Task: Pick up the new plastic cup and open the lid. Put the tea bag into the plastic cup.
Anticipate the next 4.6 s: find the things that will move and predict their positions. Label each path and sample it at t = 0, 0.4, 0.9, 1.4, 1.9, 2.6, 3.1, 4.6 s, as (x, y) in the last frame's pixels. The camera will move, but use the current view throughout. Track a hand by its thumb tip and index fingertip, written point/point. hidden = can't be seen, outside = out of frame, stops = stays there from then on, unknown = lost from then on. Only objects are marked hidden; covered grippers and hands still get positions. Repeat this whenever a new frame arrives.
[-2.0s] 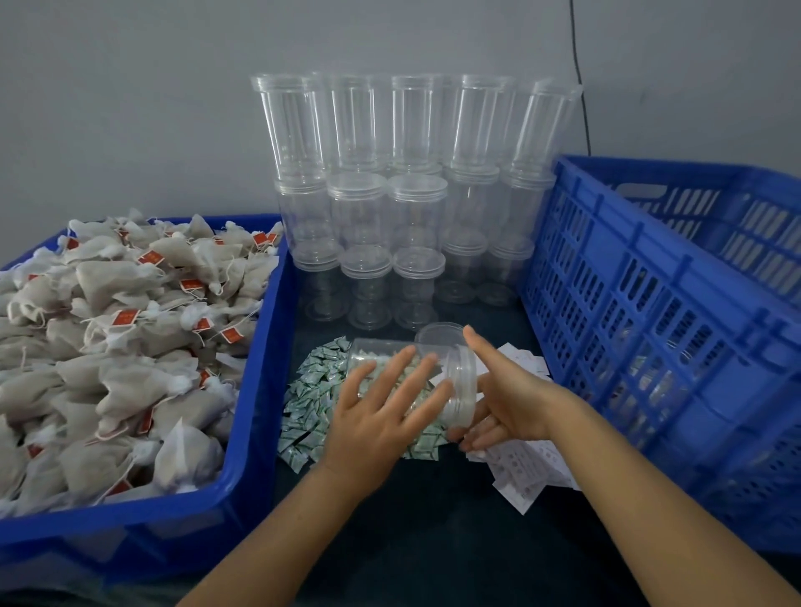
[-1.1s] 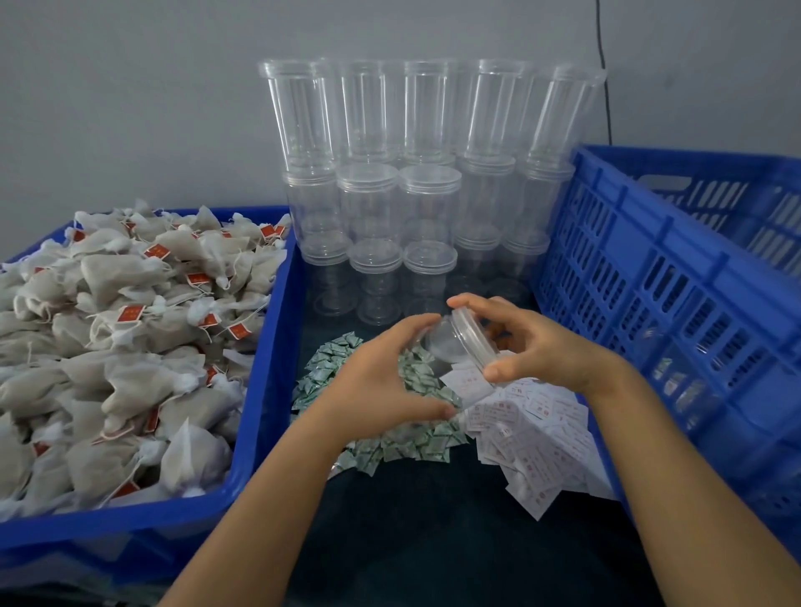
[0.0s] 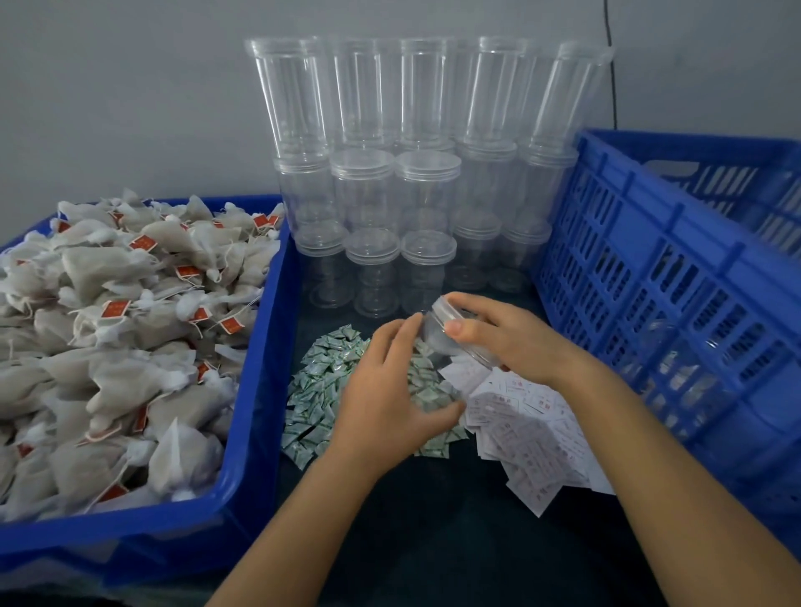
clear plastic cup: (423, 369) (447, 421) (397, 358) (382, 355) (386, 393) (344, 455) (344, 454) (355, 464)
clear plastic lid: (463, 330) (500, 312) (479, 308) (452, 330) stops
white tea bag: hidden hidden hidden hidden hidden hidden (172, 362) (353, 456)
left hand: (468, 403)/(424, 310) (451, 421)/(455, 371) (430, 382)/(375, 317) (420, 379)/(358, 323) (372, 412)/(359, 346) (219, 365)/(202, 351) (165, 336)/(171, 338) (372, 425)/(361, 417)
right hand: (446, 321)/(429, 295) (507, 298)/(448, 289) (455, 307)/(489, 282) (449, 305)/(473, 286) (366, 423)/(392, 330) (316, 505)/(359, 384) (314, 501)/(360, 383) (313, 485)/(359, 376)

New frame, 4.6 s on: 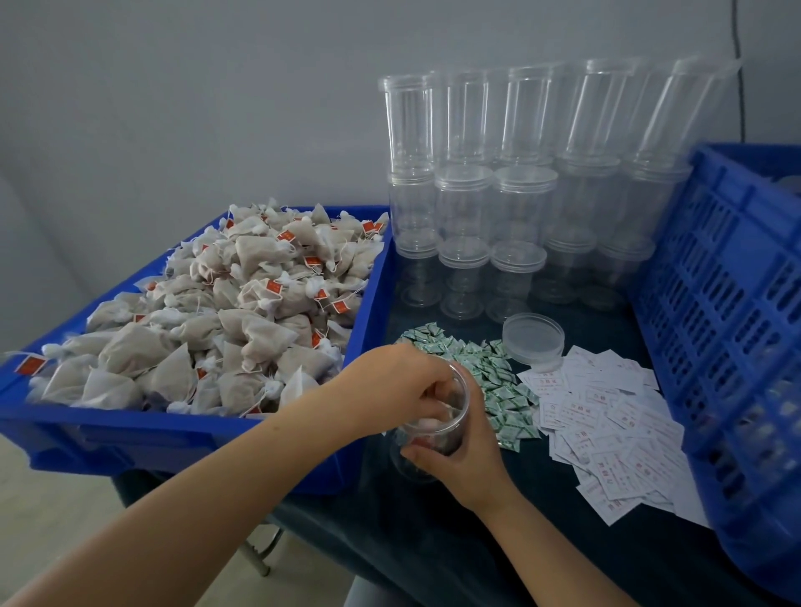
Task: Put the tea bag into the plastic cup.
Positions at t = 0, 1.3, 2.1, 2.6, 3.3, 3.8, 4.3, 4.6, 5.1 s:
clear plastic cup: (432, 432) (425, 418) (425, 418) (430, 421) (432, 430) (429, 430) (425, 418) stops
white tea bag: (432, 422) (428, 449) (427, 450) hidden hidden hidden hidden hidden hidden
white tea bag: hidden (318, 360) (368, 289) (426, 393) hidden hidden (430, 442) (432, 438) (433, 434)
left hand: (450, 398)/(441, 391) (326, 354)/(302, 355) (363, 274)/(367, 249) (432, 379)/(442, 371) (454, 404)/(454, 411) (447, 431)/(447, 437) (344, 313)/(353, 309) (337, 357)/(334, 346) (329, 353)/(329, 338)
right hand: (396, 439)/(442, 359) (398, 454)/(443, 363) (400, 454)/(447, 363) (397, 442)/(441, 362) (399, 449)/(445, 359) (394, 449)/(442, 356) (400, 453)/(445, 363) stops

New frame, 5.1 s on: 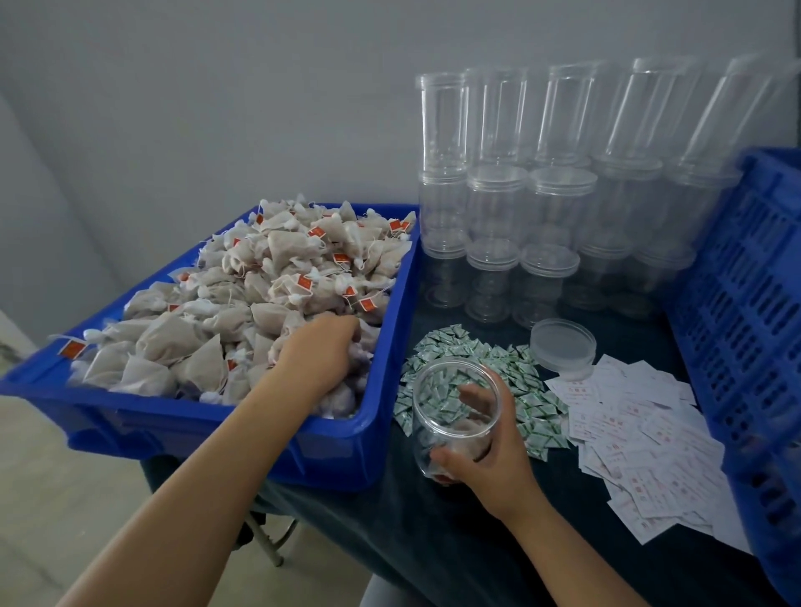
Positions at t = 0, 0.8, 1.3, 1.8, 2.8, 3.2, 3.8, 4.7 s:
white tea bag: (354, 350) (458, 361) (466, 415) (461, 421) (452, 435) (452, 434) hidden hidden
white tea bag: hidden hidden hidden hidden (341, 391) (347, 384) (414, 338) (448, 412)
left hand: (356, 351)/(356, 335) (466, 347)/(468, 340) (465, 380)/(484, 377) (458, 422)/(454, 417) (343, 400)/(358, 376) (350, 399)/(351, 391) (430, 328)/(423, 321) (470, 374)/(466, 376)

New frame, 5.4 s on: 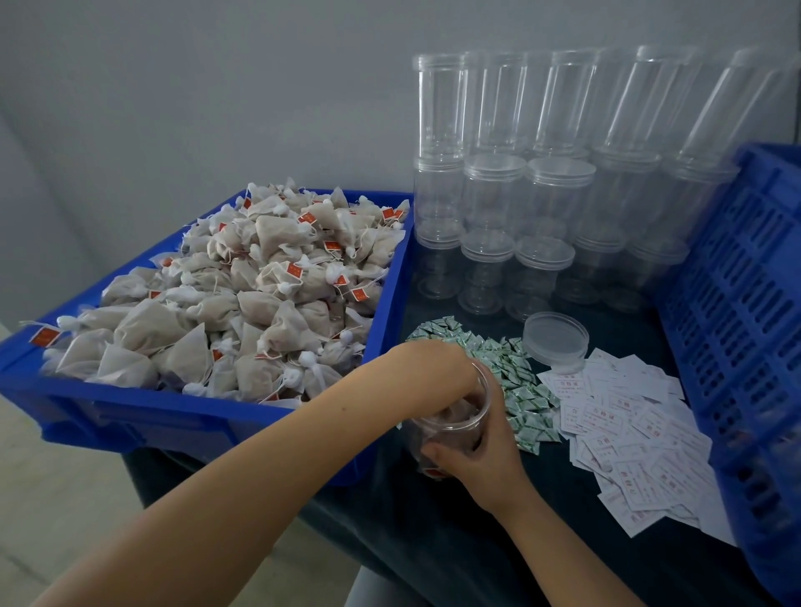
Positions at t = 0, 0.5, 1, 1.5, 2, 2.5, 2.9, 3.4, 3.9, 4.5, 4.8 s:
clear plastic cup: (448, 428) (448, 426) (446, 424) (443, 413) (444, 412) (444, 414) (445, 413) (446, 419) stops
white tea bag: hidden hidden hidden hidden hidden hidden (334, 263) (459, 366) (457, 402) (450, 411) (447, 416)

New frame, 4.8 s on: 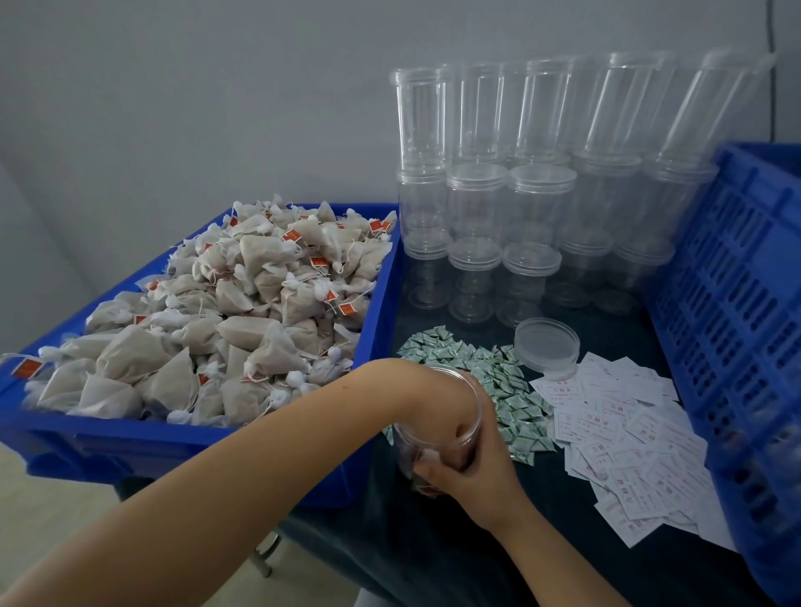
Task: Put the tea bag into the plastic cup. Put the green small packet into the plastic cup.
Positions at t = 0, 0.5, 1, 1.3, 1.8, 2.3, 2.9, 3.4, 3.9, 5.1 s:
clear plastic cup: (437, 441) (436, 436) (434, 428) (432, 426) (432, 426) (432, 425) (433, 427) (436, 438) (436, 441) (612, 494)
white tea bag: (437, 431) (432, 439) (435, 430) (437, 427) (436, 427) (437, 426) (436, 430) (437, 442) (437, 444) (619, 507)
small green packet: hidden hidden hidden hidden hidden hidden (453, 332) (455, 420) (439, 427) (607, 490)
right hand: (408, 462)/(452, 371) (408, 459)/(449, 372) (411, 456)/(450, 370) (409, 459)/(449, 369) (408, 461)/(450, 370) (406, 454)/(448, 367) (411, 468)/(447, 377) (410, 458)/(440, 376) (409, 461)/(448, 371) (579, 540)/(624, 440)

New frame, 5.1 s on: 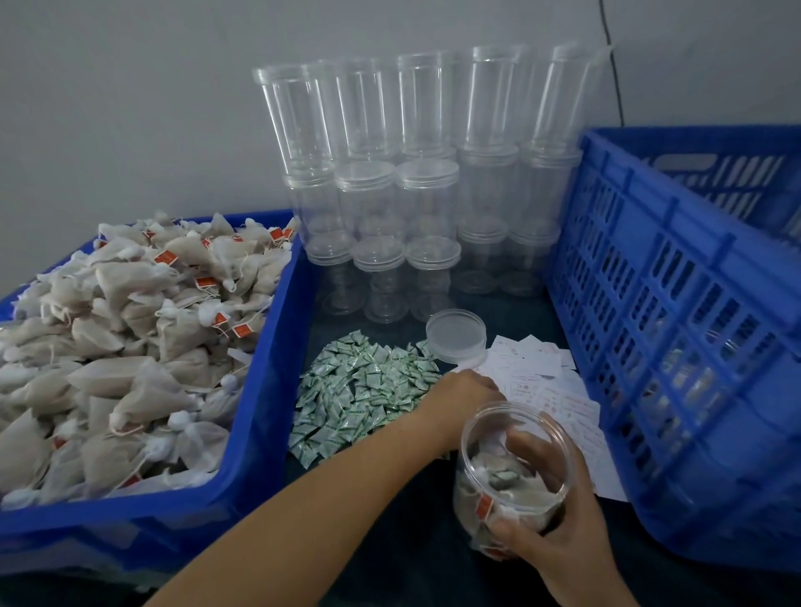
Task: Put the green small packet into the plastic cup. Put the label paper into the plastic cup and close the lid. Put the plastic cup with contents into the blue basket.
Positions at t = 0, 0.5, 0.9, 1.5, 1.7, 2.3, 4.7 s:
clear plastic cup: (509, 479) (511, 478) (509, 497) (513, 492) (511, 493) (510, 478) hidden
white label paper: hidden hidden (553, 428) (538, 430) (529, 481) (513, 471) hidden
left hand: (498, 410)/(497, 409) (503, 389)/(502, 389) (509, 405)/(522, 413) (506, 432)/(524, 462) (512, 454)/(495, 465) (521, 473)/(489, 387) (531, 363)/(533, 339)
right hand: (485, 532)/(515, 424) (481, 533)/(512, 427) (482, 525)/(516, 426) (490, 512)/(525, 421) (489, 515)/(526, 420) (488, 540)/(541, 403) (680, 267)/(695, 280)

